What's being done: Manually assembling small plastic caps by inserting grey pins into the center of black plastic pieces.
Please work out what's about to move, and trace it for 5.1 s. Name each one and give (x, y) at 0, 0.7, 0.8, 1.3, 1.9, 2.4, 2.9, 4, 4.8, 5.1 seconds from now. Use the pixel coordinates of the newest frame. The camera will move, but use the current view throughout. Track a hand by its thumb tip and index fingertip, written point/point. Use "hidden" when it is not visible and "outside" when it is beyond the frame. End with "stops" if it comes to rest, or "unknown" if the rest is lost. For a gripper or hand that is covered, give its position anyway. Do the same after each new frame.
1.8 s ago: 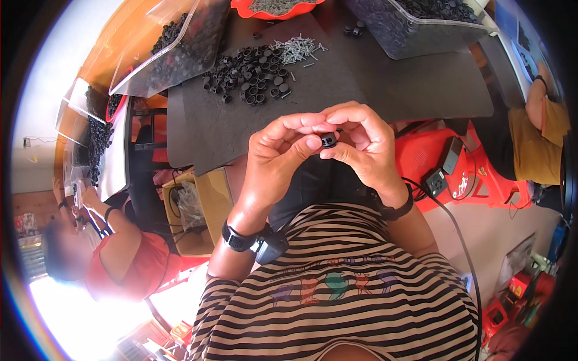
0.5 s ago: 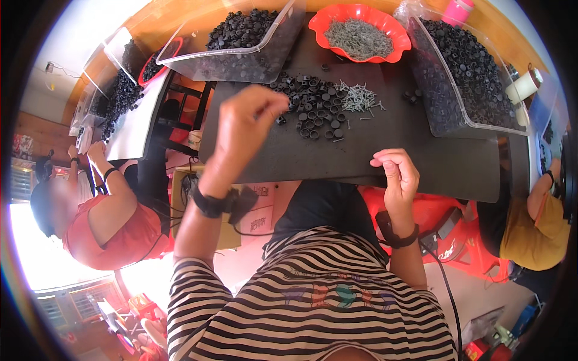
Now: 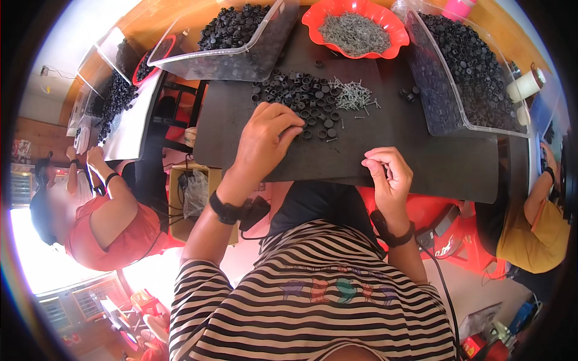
grey pin: (331, 140) (334, 146) (335, 147) (361, 151) hidden hidden hidden hidden hidden hidden
small black plastic insert: hidden hidden hidden hidden hidden (321, 129) (351, 144) hidden (365, 151) (361, 156)
left hand: (297, 130)/(299, 122) (329, 143)/(333, 133) (328, 145)/(330, 137) (354, 152)/(353, 150) (275, 104)/(273, 97) (319, 136)/(320, 125) (345, 148)/(354, 133) (351, 164)/(358, 135) (364, 157)/(363, 137) (359, 160)/(358, 141)
right hand: (369, 159)/(372, 159) (367, 157)/(371, 156) (364, 155)/(368, 153) (362, 151)/(364, 146) (373, 144)/(375, 142) (368, 147)/(368, 141) (362, 150)/(363, 148) (357, 159)/(364, 157) (367, 152)/(368, 149) (363, 155)/(363, 153)

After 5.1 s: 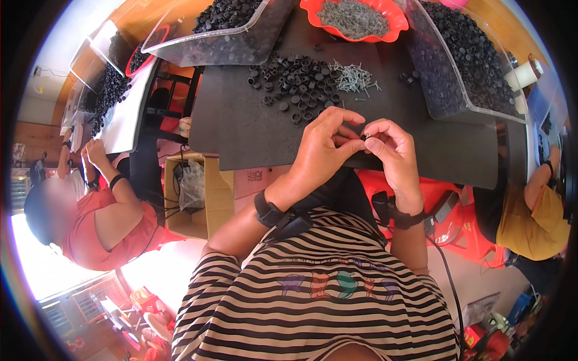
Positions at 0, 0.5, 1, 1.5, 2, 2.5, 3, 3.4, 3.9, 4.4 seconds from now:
round black plastic cap: hidden hidden (338, 125) (351, 124) (350, 124) (351, 124) (351, 127) stops
left hand: (362, 141)/(360, 122) (295, 123)/(293, 110) (338, 135)/(338, 117) (344, 128)/(348, 113) (341, 126)/(347, 114) (341, 128)/(347, 113) (344, 131)/(349, 116) stops
right hand: (365, 137)/(366, 135) (365, 130)/(363, 122) (365, 135)/(365, 127) (364, 135)/(368, 123) (362, 134)/(368, 123) (358, 135)/(366, 129) stops

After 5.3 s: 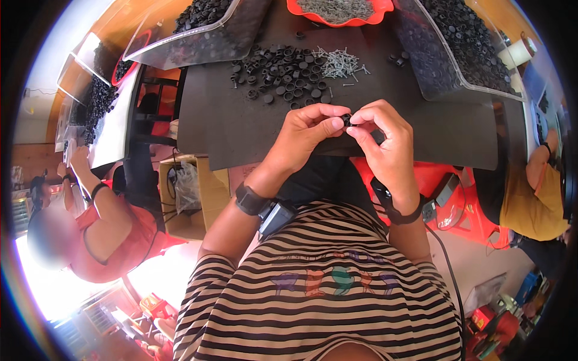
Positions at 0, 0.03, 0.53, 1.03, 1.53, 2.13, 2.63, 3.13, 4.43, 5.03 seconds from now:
left hand: (340, 120)/(345, 110) (340, 120)/(345, 110) (331, 116)/(340, 106) (338, 119)/(344, 107) (332, 116)/(339, 103) (333, 117)/(338, 103) (336, 123)/(341, 108) (340, 126)/(345, 113) (349, 130)/(353, 119) (343, 128)/(346, 117)
right hand: (350, 128)/(356, 120) (350, 127)/(355, 120) (352, 120)/(357, 113) (354, 123)/(358, 115) (352, 120)/(358, 113) (348, 122)/(354, 115) (347, 125)/(356, 118) (348, 129)/(359, 122) (350, 130)/(360, 119) (341, 137)/(349, 125)

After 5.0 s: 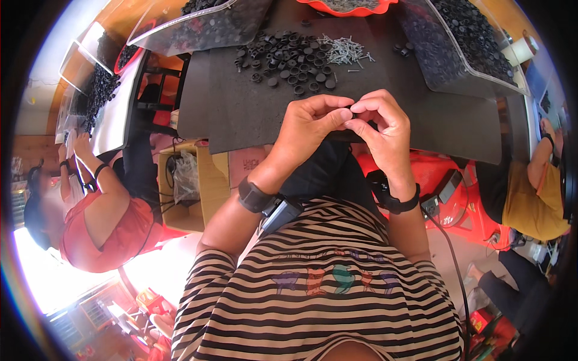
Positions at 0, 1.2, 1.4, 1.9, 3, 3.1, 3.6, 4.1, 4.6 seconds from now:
left hand: (347, 112)/(350, 103) (333, 116)/(341, 106) (334, 117)/(342, 109) (336, 118)/(344, 110) (338, 120)/(346, 112) (337, 119)/(345, 111) (334, 113)/(342, 105) stops

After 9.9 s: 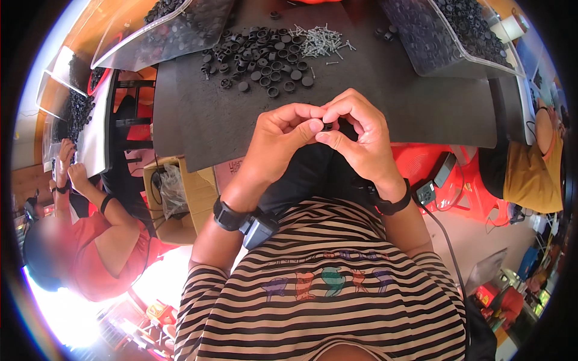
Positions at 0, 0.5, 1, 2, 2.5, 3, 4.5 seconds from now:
round black plastic cap: (327, 125) (325, 123) (324, 128) (323, 130) (330, 139) (328, 143) (330, 148)
left hand: (317, 120)/(326, 115) (316, 121)/(325, 111) (314, 123)/(321, 119) (313, 128)/(318, 116) (315, 131)/(326, 125) (313, 143)/(323, 128) (314, 145)/(324, 132)
right hand: (319, 133)/(328, 122) (320, 133)/(326, 118) (318, 134)/(327, 122) (314, 142)/(328, 122) (319, 149)/(338, 132) (318, 155)/(334, 139) (321, 157)/(338, 143)

